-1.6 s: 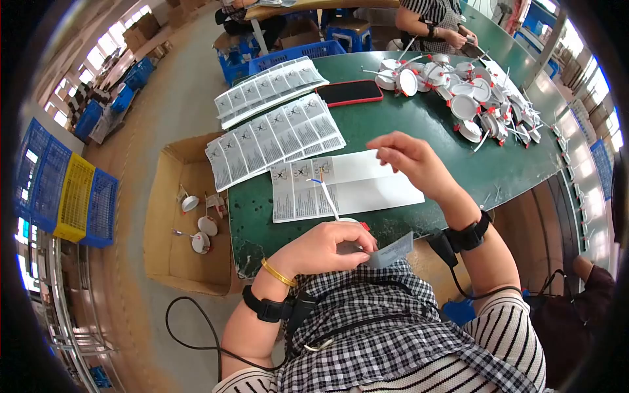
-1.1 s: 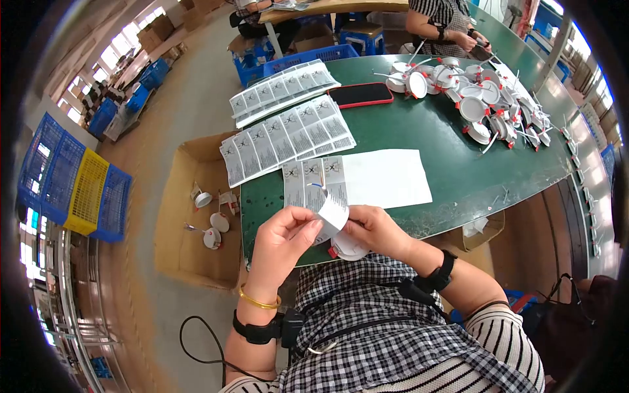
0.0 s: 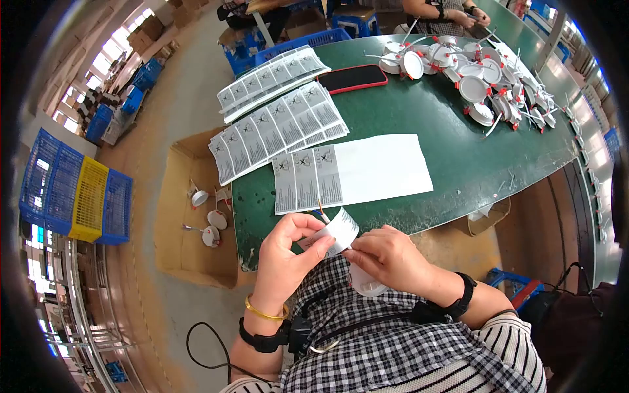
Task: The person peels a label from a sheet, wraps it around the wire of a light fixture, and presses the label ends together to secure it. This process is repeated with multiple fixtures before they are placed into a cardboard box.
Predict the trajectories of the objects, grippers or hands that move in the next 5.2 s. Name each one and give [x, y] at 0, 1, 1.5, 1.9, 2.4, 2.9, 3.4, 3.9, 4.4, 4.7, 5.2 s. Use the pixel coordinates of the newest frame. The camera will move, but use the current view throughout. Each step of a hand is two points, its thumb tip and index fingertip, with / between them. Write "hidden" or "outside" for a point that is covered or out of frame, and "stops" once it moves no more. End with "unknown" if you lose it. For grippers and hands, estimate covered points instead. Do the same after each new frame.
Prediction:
gray printed label: [336, 232] [335, 233] [335, 232] [337, 231] [337, 230] [338, 229] [340, 228] [343, 202] [328, 205] [334, 204] [347, 198]
white round light fixture with red clips: [368, 279] [369, 280] [369, 281] [369, 280] [370, 280] [369, 279] [370, 277] [367, 245] [365, 239] stops
left hand: [330, 241]/[319, 226] [330, 241]/[319, 227] [329, 242]/[318, 227] [330, 240]/[319, 228] [330, 239]/[321, 226] [331, 238]/[321, 224] [331, 237]/[322, 224] [336, 216]/[331, 211] [336, 208]/[332, 202] [336, 210]/[331, 196] [328, 206]/[327, 203]
right hand: [350, 258]/[355, 252] [350, 258]/[355, 255] [350, 258]/[356, 256] [352, 258]/[358, 256] [352, 256]/[358, 256] [352, 255]/[358, 254] [354, 253]/[356, 250] [357, 233]/[361, 224] [351, 214]/[355, 205] [356, 211]/[361, 203] [366, 204]/[373, 201]

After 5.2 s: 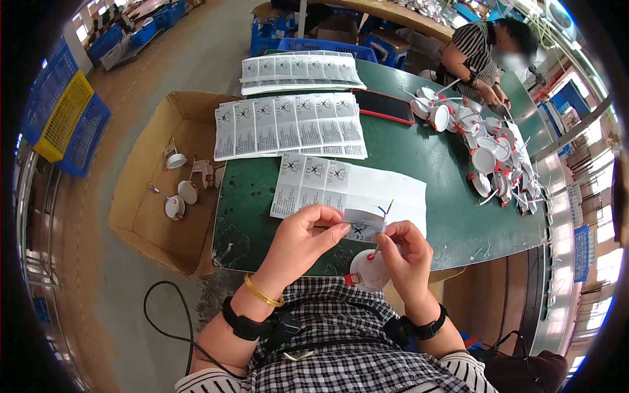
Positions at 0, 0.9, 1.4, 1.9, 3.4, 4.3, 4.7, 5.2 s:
gray printed label: [364, 226] [369, 230] [376, 238] [385, 248] [389, 245] [392, 256] [390, 259] [383, 250]
white round light fixture with red clips: [370, 270] [372, 270] [373, 281] [376, 292] [383, 292] [396, 299] [398, 291] [401, 285]
left hand: [344, 229]/[342, 224] [353, 230]/[345, 229] [360, 238]/[353, 239] [370, 247]/[361, 244] [370, 237]/[364, 222] [391, 257]/[385, 251] [384, 257]/[377, 250] [389, 266]/[383, 257]
right hand: [378, 238]/[385, 237] [382, 243]/[389, 241] [398, 247]/[397, 243] [407, 258]/[405, 254] [415, 252]/[411, 250] [409, 265]/[406, 257] [406, 274]/[415, 252] [399, 279]/[404, 269]

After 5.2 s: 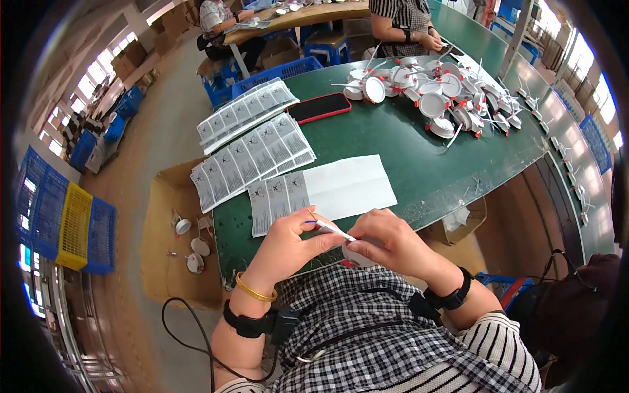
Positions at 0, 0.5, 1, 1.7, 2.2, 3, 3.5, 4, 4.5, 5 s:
gray printed label: [327, 228] [334, 237] [359, 224] [363, 220] [356, 226] [403, 244] [421, 238] [409, 229] [353, 255] [352, 259]
white round light fixture with red clips: [359, 253] [368, 251] [389, 251] [376, 263] [374, 269] [424, 292] [425, 279] [426, 266] [389, 285] [386, 295]
left hand: [338, 239]/[333, 234] [337, 230]/[337, 230] [325, 219]/[322, 223] [340, 220]/[349, 231] [340, 221]/[336, 232] [405, 246]/[398, 247] [422, 237]/[417, 236] [405, 239]/[395, 238] [342, 242]/[340, 245] [353, 259]/[348, 265]
right hand: [353, 248]/[355, 238] [362, 239]/[362, 235] [378, 228]/[381, 228] [385, 216]/[380, 222] [378, 223]/[374, 228] [413, 260]/[411, 256] [430, 252]/[429, 251] [428, 230]/[422, 236] [377, 250]/[377, 250] [361, 265]/[364, 266]

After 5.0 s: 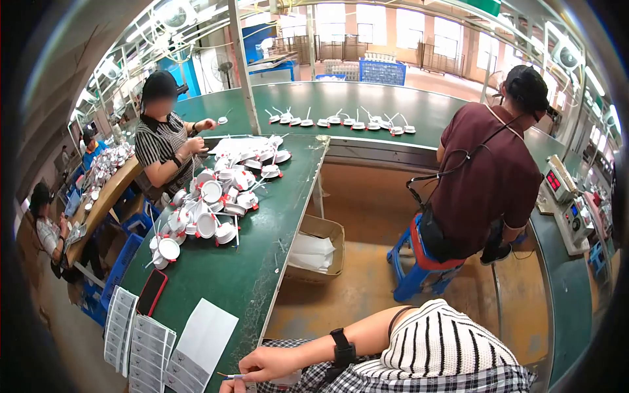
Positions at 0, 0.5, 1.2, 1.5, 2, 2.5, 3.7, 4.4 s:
gray printed label: [239, 380] [239, 380] [236, 380] [235, 366] [242, 390] outside outside outside
white round light fixture with red clips: [285, 378] [283, 377] [279, 374] [276, 366] [282, 380] [285, 384] [208, 380] hidden
white round light fixture with red clips: [247, 200] [247, 200] [247, 200] [247, 200] [247, 200] [247, 200] [247, 200] [256, 209]
left hand: [238, 380]/[244, 383] [239, 380]/[246, 382] [229, 382]/[235, 384] [213, 386]/[223, 388] [230, 386]/[233, 386] [234, 390]/[237, 388] outside outside
right hand: [245, 379]/[251, 376] [246, 381]/[250, 376] [241, 372]/[248, 368] [238, 363]/[243, 361] [255, 387]/[254, 383] [252, 391]/[256, 388] [210, 333]/[199, 328] [241, 204]/[236, 201]

